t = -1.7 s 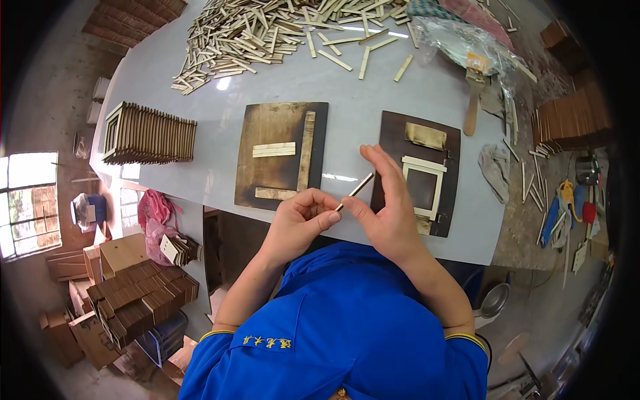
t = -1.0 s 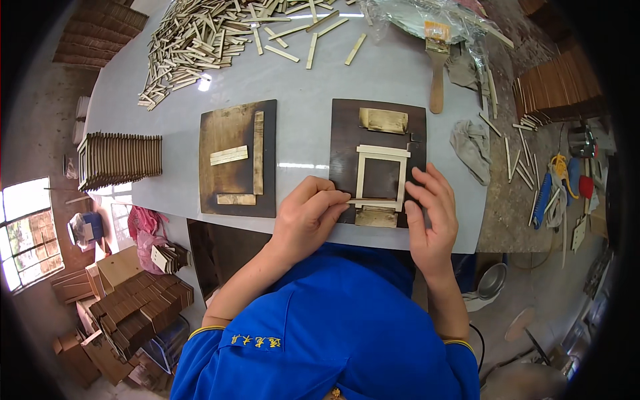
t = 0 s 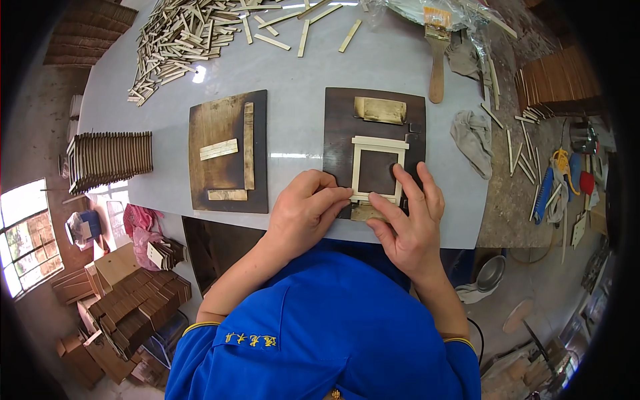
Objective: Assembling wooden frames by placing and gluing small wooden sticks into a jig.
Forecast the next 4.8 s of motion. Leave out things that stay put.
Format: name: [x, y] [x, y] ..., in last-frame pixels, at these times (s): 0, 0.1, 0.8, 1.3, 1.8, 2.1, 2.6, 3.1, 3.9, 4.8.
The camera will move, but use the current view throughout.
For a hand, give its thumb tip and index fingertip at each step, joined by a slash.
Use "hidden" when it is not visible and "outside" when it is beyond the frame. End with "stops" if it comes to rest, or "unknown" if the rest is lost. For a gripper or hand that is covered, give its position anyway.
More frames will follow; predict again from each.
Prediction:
thin wooden stick: [372, 197] [372, 198] [372, 197] [373, 198] [375, 197] [375, 196] [375, 196] [378, 197] [319, 169] [77, 178]
small rectangular wooden frame: [378, 170] [378, 170] [378, 170] [378, 170] [378, 170] [378, 170] [378, 169] [378, 169] [320, 137] [71, 155]
left hand: [340, 202]/[345, 191] [338, 206]/[344, 194] [335, 224]/[343, 201] [355, 223]/[362, 193] [350, 222]/[361, 187] [350, 173]/[358, 134] [370, 154]/[378, 120] [349, 163]/[340, 166] [295, 133]/[285, 146] [63, 165]/[69, 176]
right hand: [369, 218]/[373, 195] [369, 217]/[373, 195] [378, 213]/[384, 196] [379, 218]/[390, 194] [381, 217]/[390, 190] [397, 183]/[398, 153] [393, 159]/[389, 137] [390, 163]/[391, 138] [437, 138]/[443, 108] unknown

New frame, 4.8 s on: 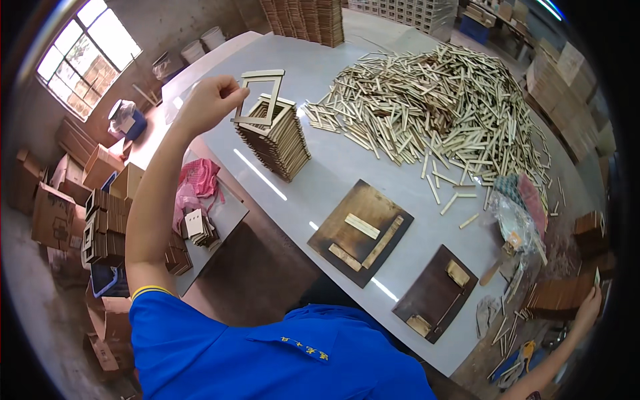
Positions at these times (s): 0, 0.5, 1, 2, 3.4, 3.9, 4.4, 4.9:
small rectangular wooden frame: [259, 98] [264, 115] [286, 107] [279, 103] [267, 110] stops
small rectangular wooden frame: hidden hidden [598, 268] [514, 277] [439, 298] [434, 298] stops
thin wooden stick: [364, 223] [364, 223] [364, 223] [364, 223] [365, 216] [392, 234] [436, 304] [438, 292]
left hand: [243, 93]/[233, 104] [249, 103]/[239, 110] [286, 114]/[278, 98] [275, 110]/[277, 86] [341, 218]/[344, 212] [366, 230]/[373, 223] [413, 302]/[425, 297] [417, 293]/[426, 287]

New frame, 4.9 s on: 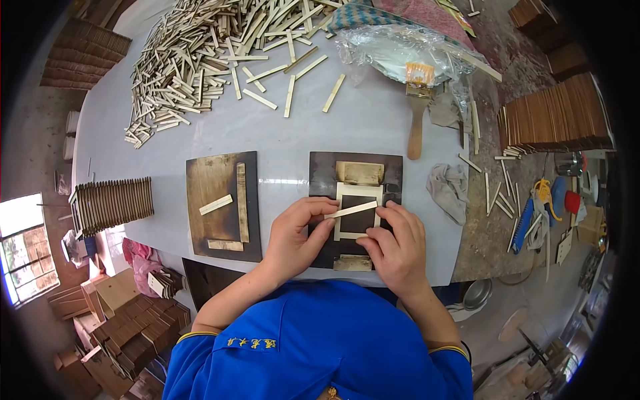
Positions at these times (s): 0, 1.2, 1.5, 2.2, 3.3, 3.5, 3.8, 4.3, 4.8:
thin wooden stick: [352, 209] [357, 188] [355, 189] [361, 188] [359, 203] stops
left hand: [330, 223]/[335, 211] [326, 191]/[332, 183] [319, 203]/[326, 184] [336, 216]/[338, 186] [335, 251]/[342, 234] [325, 249]/[331, 233] [223, 223]/[213, 211] [213, 211]/[211, 210] [211, 211]/[216, 200]
right hand: [362, 238]/[371, 233] [361, 237]/[365, 192] [362, 237]/[367, 190] unknown

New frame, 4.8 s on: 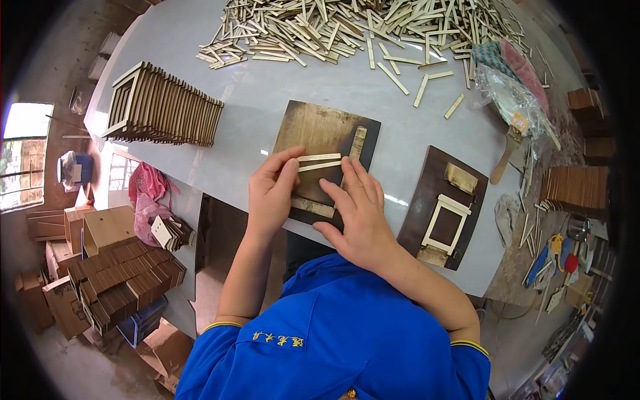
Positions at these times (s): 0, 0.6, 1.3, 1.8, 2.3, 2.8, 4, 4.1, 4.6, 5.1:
thin wooden stick: [320, 166] [372, 202] [426, 233] [429, 241] stops
left hand: [295, 165]/[300, 156] [356, 224]/[360, 208] [397, 237]/[402, 233] [400, 239]/[409, 234] [398, 240]/[411, 233] [400, 258]/[411, 240] [431, 199]/[446, 181] [433, 200]/[447, 182] [436, 198]/[438, 179] [419, 203]/[412, 207]
right hand: [320, 223]/[325, 181] [357, 220]/[387, 169] [443, 230]/[455, 208] [427, 259]/[437, 242] [415, 259]/[427, 239] [421, 258]/[433, 240] [451, 228]/[458, 206] [451, 226]/[457, 204] [447, 216]/[450, 202] [453, 219]/[465, 194]

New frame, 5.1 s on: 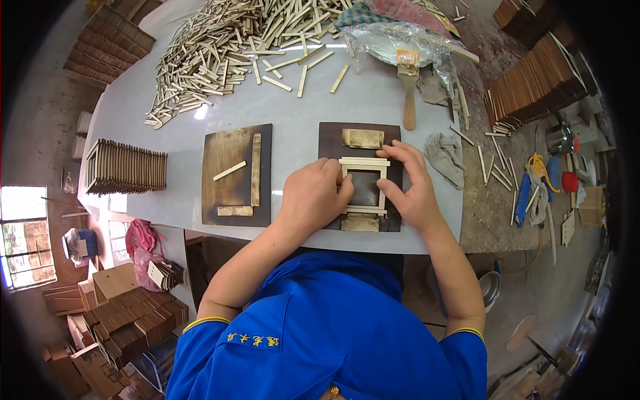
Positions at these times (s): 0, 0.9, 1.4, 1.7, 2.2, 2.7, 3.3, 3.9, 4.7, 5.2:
small rectangular wooden frame: [364, 185] [232, 153] [94, 165] [103, 159] [90, 167] stops
thin wooden stick: [364, 161] [231, 123] [86, 145] [98, 140] [92, 148] [92, 148] hidden hidden hidden hidden
thin wooden stick: [365, 211] [241, 182] [102, 182] [109, 175] [93, 184] [93, 184] hidden hidden hidden hidden
thin wooden stick: [229, 171] [229, 171] [229, 171] [229, 171] [229, 171] [238, 170] [316, 170] [361, 181] [364, 158] [359, 156]
small rectangular wooden frame: hidden [567, 59] [561, 60] [552, 59] [516, 59] [363, 175] [366, 180] [366, 178] [360, 183] [360, 183]
left hand: [340, 180]/[331, 186] [211, 151]/[202, 163] [83, 168]/[86, 179] [93, 161]/[92, 174] [145, 172]/[139, 166] [227, 181]/[224, 179] [297, 187]/[299, 176] [341, 194]/[347, 182] [339, 173]/[345, 162] [330, 173]/[338, 158]

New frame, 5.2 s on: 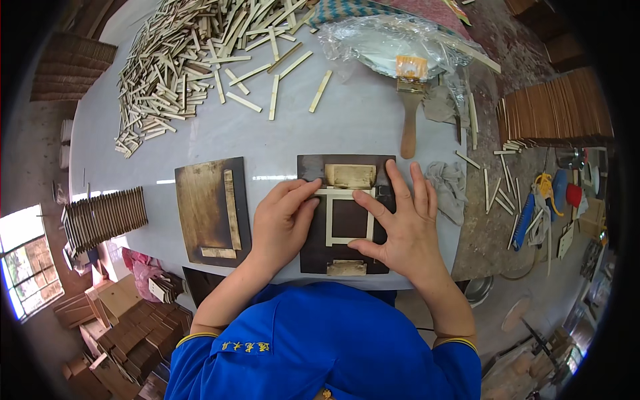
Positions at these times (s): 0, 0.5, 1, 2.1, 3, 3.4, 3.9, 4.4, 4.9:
thin wooden stick: [345, 192] [350, 192] [352, 191] [352, 207] stops
thin wooden stick: hidden [513, 231] [513, 231] [513, 231] [510, 224] [477, 236] [397, 270] [381, 261] [390, 254]
left hand: [313, 204]/[321, 189] [312, 223]/[316, 195] [333, 218]/[333, 183] [323, 256]/[327, 234] unknown
right hand: [355, 239]/[357, 193] [352, 241]/[362, 191] [344, 239]/[359, 190] [384, 248]/[392, 237] [501, 237]/[511, 229] [475, 254]/[484, 237] [415, 268]/[412, 250] [395, 250]/[393, 242] [384, 251]/[394, 220]

